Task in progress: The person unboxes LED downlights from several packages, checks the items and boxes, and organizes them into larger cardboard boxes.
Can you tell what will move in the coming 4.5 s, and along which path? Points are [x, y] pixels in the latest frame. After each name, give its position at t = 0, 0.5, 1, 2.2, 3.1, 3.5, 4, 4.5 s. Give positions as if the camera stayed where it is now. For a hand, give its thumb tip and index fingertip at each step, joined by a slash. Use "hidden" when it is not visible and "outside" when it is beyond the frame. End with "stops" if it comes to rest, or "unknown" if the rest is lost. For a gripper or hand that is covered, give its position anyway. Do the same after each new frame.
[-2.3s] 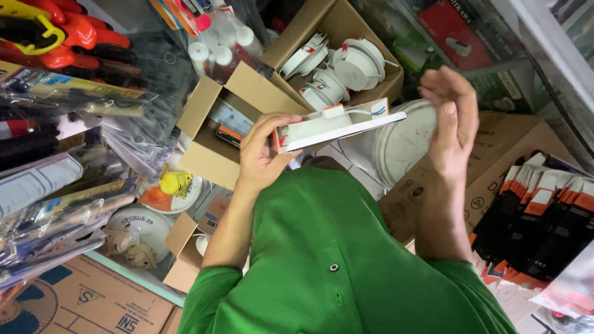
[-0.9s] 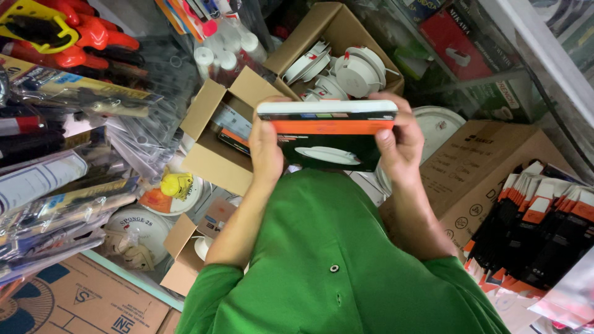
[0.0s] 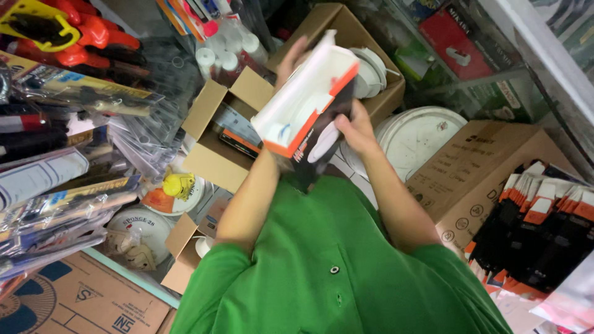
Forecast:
black and orange LED downlight box: [311, 116] [340, 117] [329, 129] [336, 128] [329, 143] [333, 144] [323, 143] [321, 144]
left hand: [306, 69]/[305, 42] [295, 124]/[284, 91] [288, 120]/[295, 110] [294, 133]/[283, 107] [297, 131]/[301, 117] [304, 133]/[304, 118] [294, 117]/[295, 112] [286, 113]/[282, 105]
right hand: [338, 119]/[335, 108] [368, 120]/[405, 83] [366, 123]/[373, 111] [373, 129]/[382, 118] [370, 122]/[375, 104] [370, 120]/[373, 102] [368, 111]/[362, 96] [366, 108]/[360, 101]

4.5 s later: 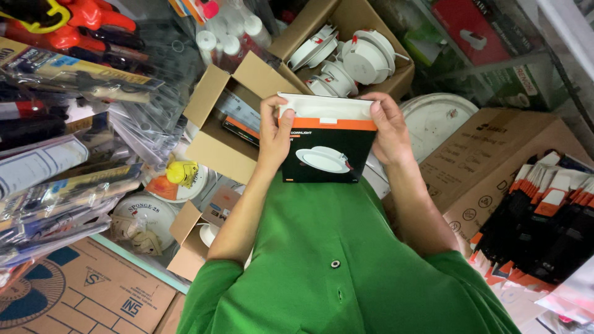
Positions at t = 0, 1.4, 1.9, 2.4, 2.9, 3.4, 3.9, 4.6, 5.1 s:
black and orange LED downlight box: [326, 142] [322, 144] [322, 144] [325, 145] [329, 147] [323, 150] [296, 133] [247, 125] [240, 120]
black and orange LED downlight box: [240, 130] [240, 130] [240, 130] [240, 130] [240, 130] [240, 130] [240, 130] [224, 138] [230, 129]
left hand: [290, 110]/[286, 101] [293, 103]/[302, 104] [294, 104]/[302, 105] [302, 108]/[306, 109] [305, 113]/[309, 114] [304, 128]/[306, 126] [238, 181]/[227, 168] [237, 143]/[239, 134] [237, 121]/[237, 119]
right hand: [373, 105]/[366, 98] [329, 121]/[335, 108] [337, 115]/[340, 111] [341, 114]/[346, 105] [344, 116]/[340, 106] [334, 137]/[332, 113] [319, 165]/[328, 138] [251, 146]/[248, 125] [213, 108]/[219, 99]

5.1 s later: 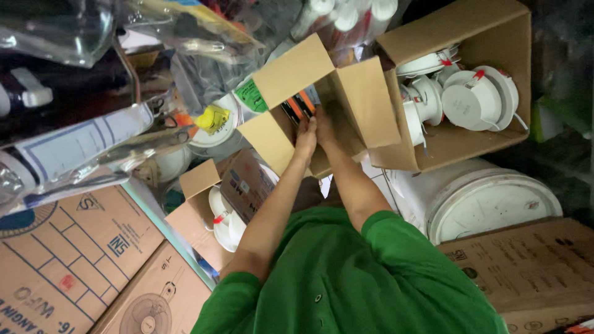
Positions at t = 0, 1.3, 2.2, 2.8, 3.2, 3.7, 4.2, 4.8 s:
small open cardboard carton: [317, 109] [324, 111] [311, 107] [314, 97] stops
left hand: [313, 112]/[309, 105] [294, 149]/[284, 119] [320, 171]/[309, 143] [403, 226]/[418, 206] outside outside outside outside
right hand: [302, 94]/[310, 84] [334, 149]/[339, 138] [337, 150]/[349, 146] [405, 219]/[422, 202] outside outside outside outside

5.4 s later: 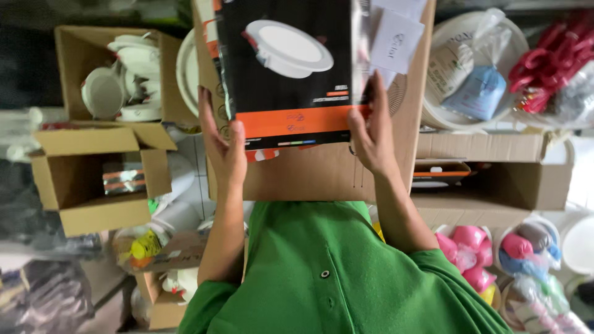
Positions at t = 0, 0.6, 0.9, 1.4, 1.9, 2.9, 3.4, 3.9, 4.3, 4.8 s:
black and orange LED downlight box: [292, 65] [182, 90] [182, 90] [182, 90] [299, 60] [119, 188] [130, 153] [105, 178] [106, 156] [33, 167]
left hand: [239, 121]/[202, 89] [201, 195]/[166, 165] [165, 203]/[138, 174] [213, 148]/[201, 115] [271, 106]/[244, 71] [52, 222]/outside [111, 169]/[77, 141] [60, 185]/[38, 137] [139, 196]/[47, 169] [109, 205]/[47, 170]
right hand: [352, 109]/[378, 71] [213, 172]/[203, 162] [166, 191]/[147, 184] [232, 155]/[259, 87] [329, 92]/[366, 56] [191, 173]/[183, 154] [192, 150]/[205, 102] [196, 168]/[199, 126] [183, 174]/[207, 138] [159, 211]/[124, 192]

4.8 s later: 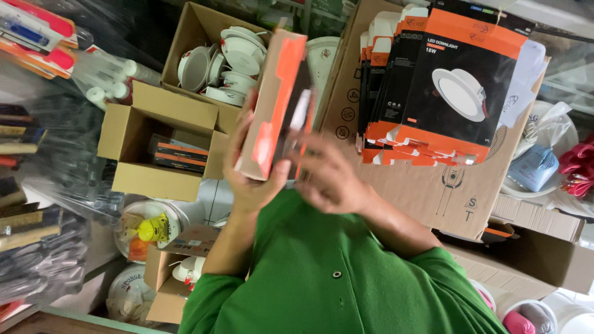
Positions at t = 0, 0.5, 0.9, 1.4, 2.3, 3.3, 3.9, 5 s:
black and orange LED downlight box: [281, 107] [316, 128] [330, 134] [329, 144] [328, 145] [326, 151] [328, 127] [324, 108]
left hand: [286, 162]/[251, 114] [271, 138]/[241, 97] [279, 138]/[279, 112] [268, 147]/[283, 128] [258, 145]/[273, 135] [272, 157]/[256, 135] [270, 136]/[241, 113] [272, 118]/[275, 87]
right hand: [299, 184]/[292, 156] [373, 128]/[393, 98] [379, 144]/[387, 123] [368, 158]/[376, 146] [365, 156]/[373, 133] [390, 153]/[396, 138] [399, 124]/[406, 114] [386, 107]/[381, 88]

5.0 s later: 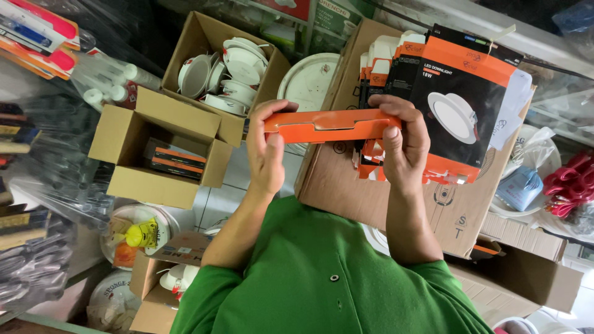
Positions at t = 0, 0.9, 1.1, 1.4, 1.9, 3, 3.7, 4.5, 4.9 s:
black and orange LED downlight box: [332, 126] [331, 128] [331, 128] [330, 129] [329, 128] [333, 129] [332, 128] [329, 126] [301, 101]
left hand: [280, 132]/[283, 103] [293, 127]/[284, 99] [291, 127]/[286, 101] [288, 125]/[286, 105] [288, 134]/[292, 112] [279, 134]/[293, 115] [294, 135]/[283, 104] [305, 143]/[286, 107] [283, 126]/[224, 84]
right hand: [389, 126]/[384, 108] [380, 132]/[377, 117] [390, 133]/[378, 122] [386, 128]/[386, 120] [395, 129]/[387, 120] [385, 122]/[382, 109] [389, 128]/[381, 106] [350, 146]/[378, 109] [345, 141]/[370, 113]

